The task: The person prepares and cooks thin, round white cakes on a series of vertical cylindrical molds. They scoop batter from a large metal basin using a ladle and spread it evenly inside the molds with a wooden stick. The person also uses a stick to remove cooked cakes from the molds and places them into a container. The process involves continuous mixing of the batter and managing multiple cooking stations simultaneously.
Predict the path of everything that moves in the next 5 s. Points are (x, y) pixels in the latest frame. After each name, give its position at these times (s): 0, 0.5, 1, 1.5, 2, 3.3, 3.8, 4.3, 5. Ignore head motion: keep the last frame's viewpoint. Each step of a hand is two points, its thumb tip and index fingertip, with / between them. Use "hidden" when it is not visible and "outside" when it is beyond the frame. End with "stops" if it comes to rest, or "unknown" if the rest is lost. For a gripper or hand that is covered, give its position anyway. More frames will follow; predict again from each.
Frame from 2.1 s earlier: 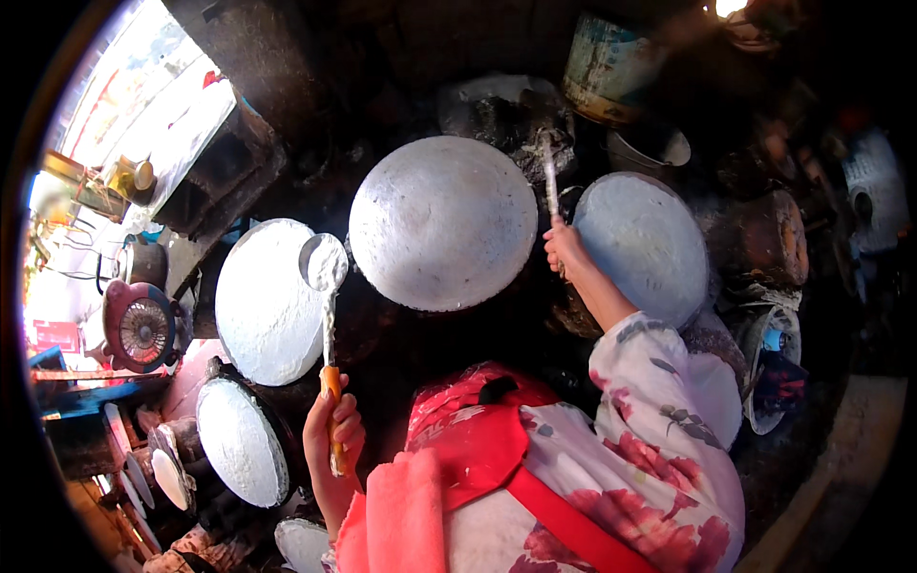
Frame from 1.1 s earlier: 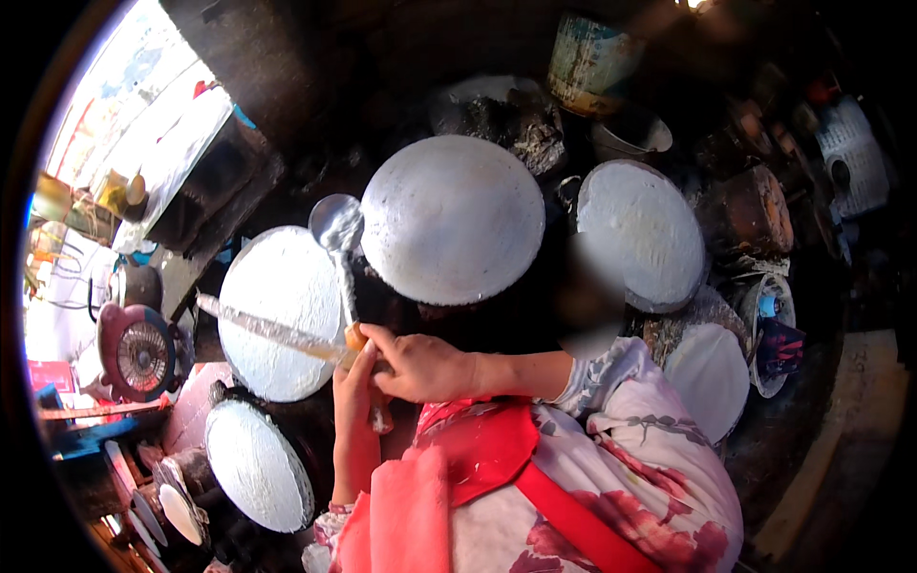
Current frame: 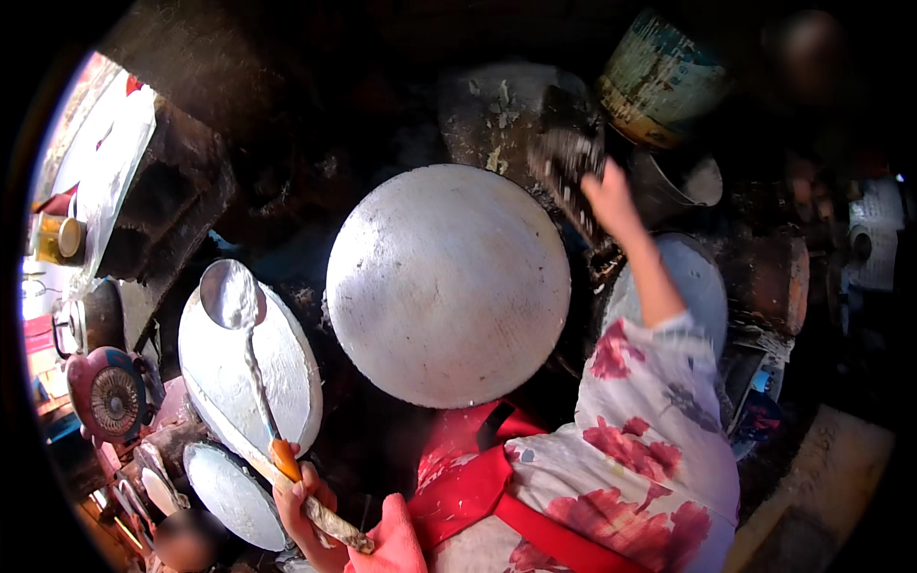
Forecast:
metal ladle with orange handle: (259, 390) (249, 442) (250, 464) (251, 475) (253, 467) (248, 405) (231, 406) (233, 384) (256, 390)
long flat wooden spreading stick: (272, 473) (270, 510) (273, 529) (270, 537) (266, 528) (258, 489) (243, 485) (240, 465) (257, 467)
dark greasy wiping cloth: (567, 172) (394, 175) (514, 161) (397, 374) (378, 284) (508, 142) (471, 150) hidden hidden
blackened oil bottle: hidden hidden hidden hidden hidden hidden hidden (314, 100) (283, 176)
left hand: (294, 481)/(291, 445) (295, 519)/(287, 485) (292, 536)/(286, 502) (280, 541)/(278, 505) (276, 530)/(280, 496) (262, 495)/(272, 454) (257, 493)/(267, 458) (251, 473)/(270, 436) (267, 474)/(290, 436)
right hand: (581, 183)/(581, 166) (392, 195)/(384, 164) (500, 173)/(516, 163) (393, 399)/(370, 377) (381, 304)/(343, 278) (512, 142)/(521, 135) (420, 113)/(444, 79) (300, 127)/(318, 86) (301, 175)/(250, 163)

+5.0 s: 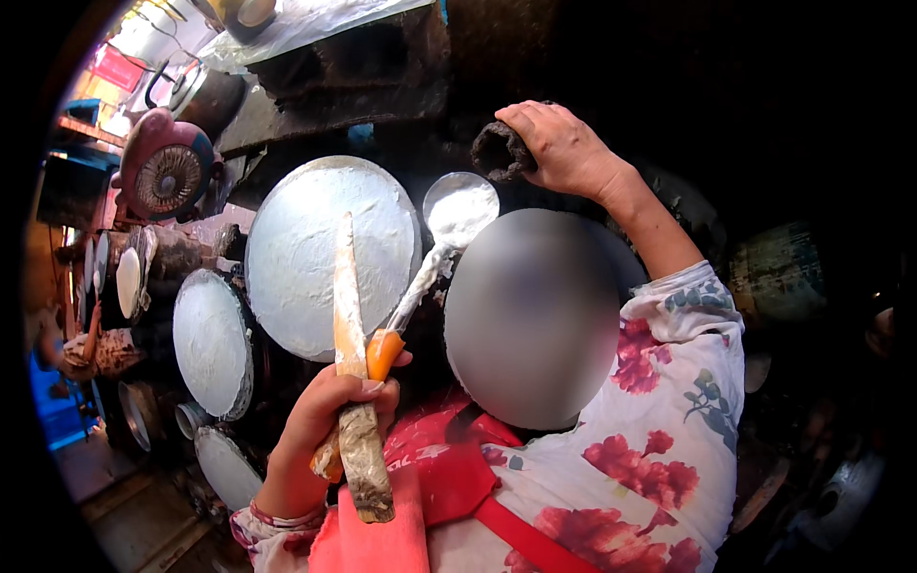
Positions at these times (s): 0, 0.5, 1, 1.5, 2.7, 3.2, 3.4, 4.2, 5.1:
metal ladle with orange handle: (410, 304) (413, 308) (418, 304) (421, 281) (229, 419) (254, 563) outside outside (302, 568)
long flat wooden spreading stick: (352, 370) (359, 380) (364, 372) (361, 352) (227, 493) outside outside outside (266, 541)
left hand: (371, 384)/(402, 360) (378, 389)/(410, 363) (388, 383)/(417, 356) (383, 362)/(415, 338) (232, 500)/(256, 457) outside/(274, 572) outside outside outside
right hand: (525, 156)/(501, 113) (519, 162)/(483, 124) (519, 146)/(483, 120) (522, 165)/(530, 118) (533, 98)/(576, 78) (303, 323)/(292, 296) (285, 497)/(270, 482) outside (288, 544)/(293, 541)

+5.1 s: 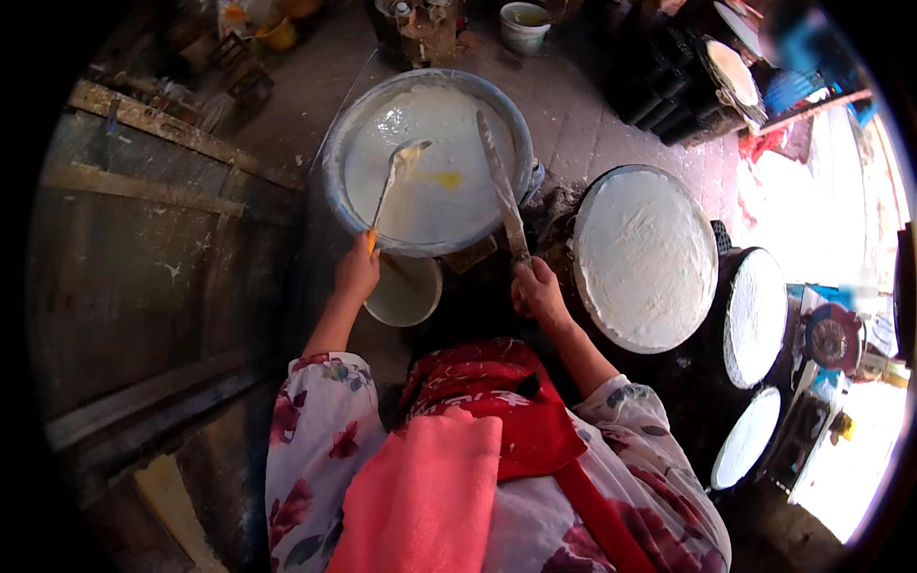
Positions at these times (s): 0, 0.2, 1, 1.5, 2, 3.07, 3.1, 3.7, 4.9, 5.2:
metal ladle with orange handle: (383, 201) (379, 200) (349, 184) (292, 139) (330, 201) (378, 324) (378, 324) (322, 323) (379, 209) (328, 158)
long flat wooden spreading stick: (506, 198) (506, 232) (465, 229) (470, 191) (484, 234) (479, 249) (477, 249) (457, 254) (450, 188) (483, 97)
left hand: (376, 250)/(367, 233) (369, 246)/(362, 230) (342, 231)/(333, 211) (282, 205)/(264, 176) (310, 236)/(332, 231) (378, 347)/(375, 351) (378, 347)/(376, 352) (310, 349)/(321, 357) (379, 226)/(381, 233) (331, 188)/(329, 194)
right hand: (519, 268)/(517, 273) (517, 289)/(518, 287) (487, 282)/(496, 286) (486, 274)/(496, 277) (493, 305)/(501, 310) (497, 320)/(504, 323) (496, 321)/(502, 324) (469, 320)/(475, 319) (481, 207)/(488, 213) (528, 116)/(529, 119)

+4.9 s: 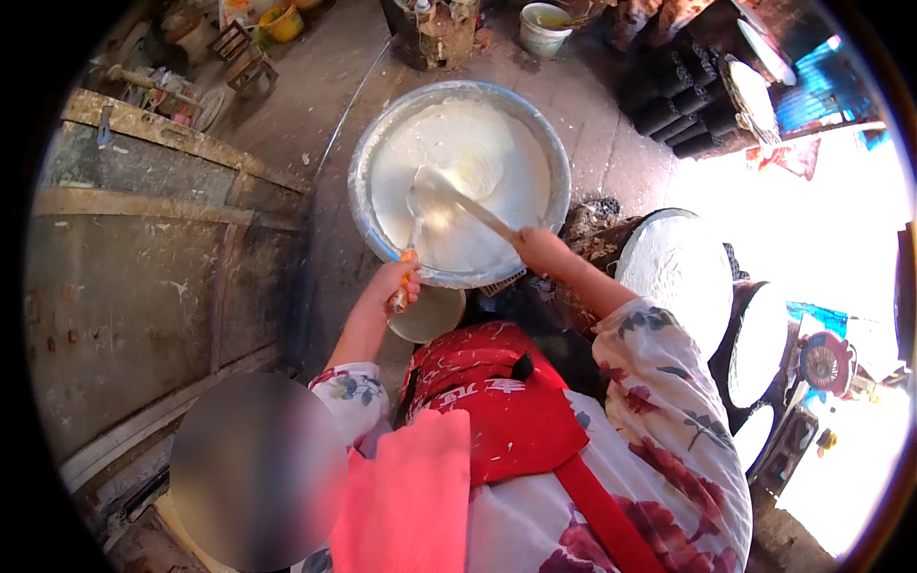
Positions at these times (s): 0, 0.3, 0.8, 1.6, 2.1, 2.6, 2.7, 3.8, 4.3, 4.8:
metal ladle with orange handle: (414, 239) (361, 186) (419, 237) (404, 154) (434, 228) (325, 199) (327, 190) (400, 228) (342, 185) (418, 262)
long flat wooden spreading stick: (487, 218) (528, 126) (501, 223) (539, 133) (532, 225) (479, 162) (492, 141) (477, 252) (544, 145) (499, 251)
left hand: (415, 258)/(417, 264) (367, 221)/(363, 225) (418, 263)/(417, 270) (400, 181)/(392, 179) (422, 262)/(419, 250) (318, 239)/(311, 240) (320, 231)/(313, 231) (379, 270)/(374, 256) (326, 229)/(320, 217) (413, 288)/(406, 293)
right hand: (519, 239)/(525, 244) (575, 152)/(573, 153) (529, 237)/(536, 239) (575, 147)/(574, 148) (564, 248)/(567, 250) (525, 201)/(529, 205) (530, 177)/(535, 181) (517, 286)/(520, 289) (587, 184)/(588, 183) (523, 278)/(529, 284)

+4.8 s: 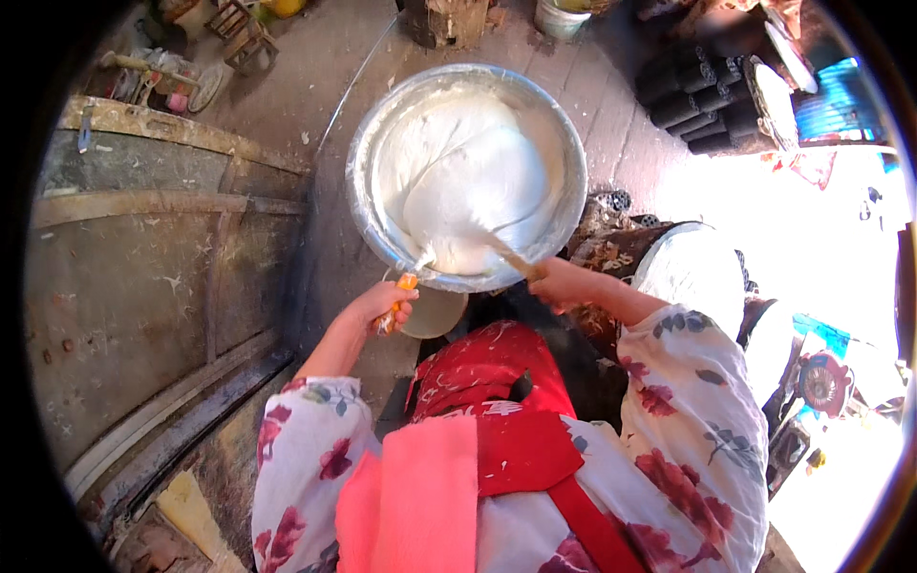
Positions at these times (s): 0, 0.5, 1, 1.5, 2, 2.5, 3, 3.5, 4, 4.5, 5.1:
metal ladle with orange handle: (423, 262) (365, 160) (483, 170) (370, 219) (342, 185) (397, 246) (372, 194) (351, 134) (396, 255) (381, 136) (401, 249)
long flat wooden spreading stick: (510, 255) (545, 127) (548, 216) (451, 267) (585, 171) (571, 261) (467, 291) (515, 183) (507, 293) (515, 139) (550, 262)
left hand: (416, 290)/(409, 295) (362, 207)/(357, 204) (459, 205)/(458, 193) (349, 263)/(349, 236) (310, 233)/(316, 205) (370, 281)/(366, 271) (360, 226)/(359, 211) (332, 177)/(333, 147) (389, 291)/(386, 289) (363, 170)/(372, 177) (397, 289)/(390, 285)
right hand: (533, 287)/(539, 292) (589, 169)/(587, 169) (577, 257)/(576, 255) (473, 305)/(481, 312) (626, 210)/(628, 211) (601, 285)/(604, 288) (481, 319)/(489, 324) (565, 230)/(572, 238) (524, 323)/(529, 329) (527, 171)/(527, 181) (579, 295)/(576, 295)

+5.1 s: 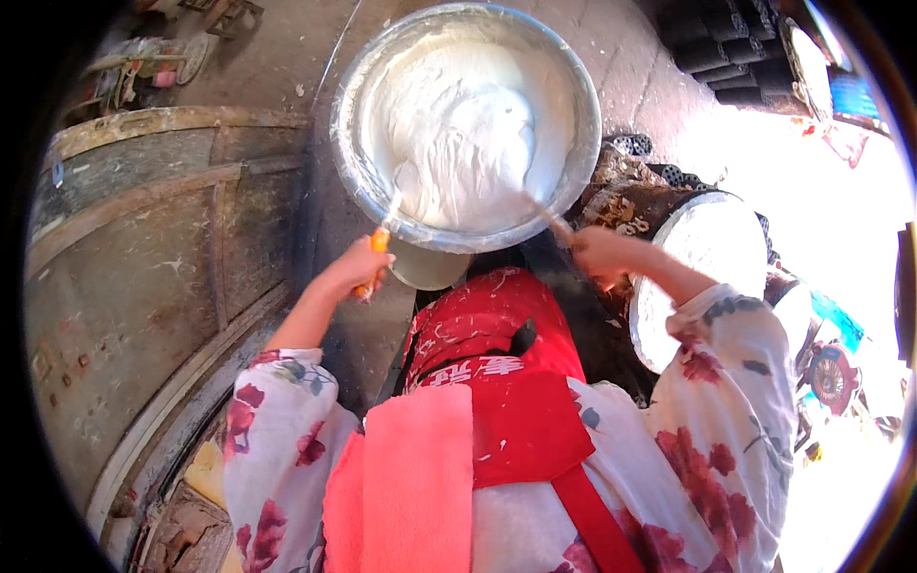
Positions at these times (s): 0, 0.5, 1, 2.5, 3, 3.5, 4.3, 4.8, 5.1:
metal ladle with orange handle: (391, 213) (366, 117) (492, 104) (495, 140) (342, 173) (377, 173) (348, 114) (466, 176) (422, 208)
long flat wooden spreading stick: (555, 222) (525, 90) (570, 160) (572, 202) (450, 183) (597, 134) (514, 113) (557, 217) (486, 261)
left hand: (390, 257)/(383, 252) (361, 160)/(367, 158) (474, 146)/(470, 126) (463, 189)/(469, 161) (323, 252)/(316, 200) (364, 234)/(361, 206) (339, 178)/(339, 150) (450, 232)/(449, 193) (412, 274)/(405, 230)
right hand: (586, 261)/(583, 258) (545, 140)/(545, 147) (596, 211)/(598, 210) (600, 262)/(600, 257) (469, 227)/(475, 235) (649, 201)/(651, 204) (529, 159)/(530, 169) (577, 283)/(578, 277) (485, 298)/(493, 306)

